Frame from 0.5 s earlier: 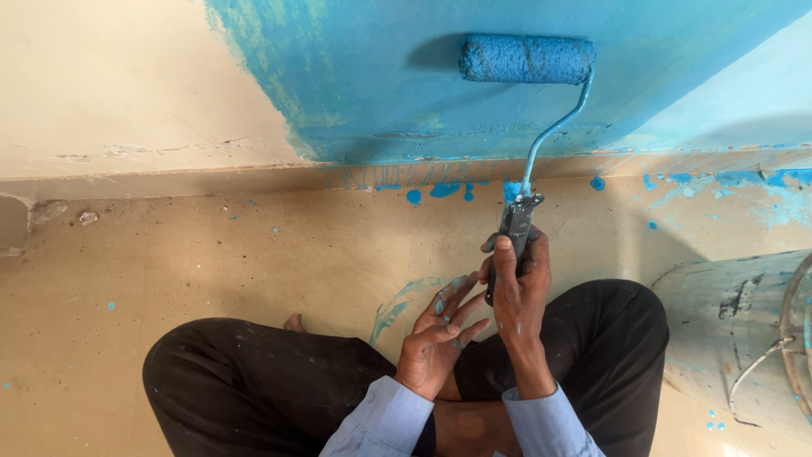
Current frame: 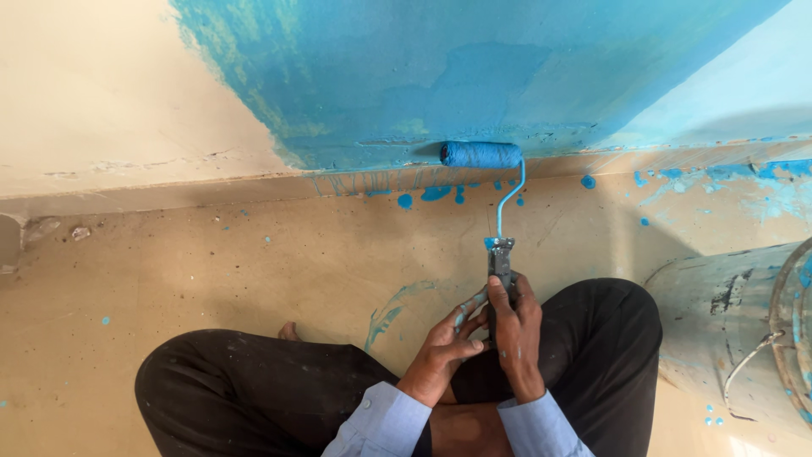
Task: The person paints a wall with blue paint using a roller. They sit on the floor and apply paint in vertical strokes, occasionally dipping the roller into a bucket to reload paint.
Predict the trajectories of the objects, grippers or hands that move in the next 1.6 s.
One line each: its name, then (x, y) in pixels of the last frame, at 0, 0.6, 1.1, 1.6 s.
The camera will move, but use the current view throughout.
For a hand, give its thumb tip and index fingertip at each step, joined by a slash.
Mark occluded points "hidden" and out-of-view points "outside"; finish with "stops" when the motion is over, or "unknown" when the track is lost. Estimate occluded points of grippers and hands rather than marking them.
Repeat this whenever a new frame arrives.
blue paint roller with black handle: (500, 216) (546, 173) (454, 193) (446, 192)
left hand: (477, 345)/(482, 296) (472, 344)/(480, 293) (443, 331)/(450, 276) (398, 295)/(422, 281)
right hand: (495, 279)/(492, 285) (520, 252)/(520, 242) (447, 267)/(456, 257) (428, 267)/(430, 270)

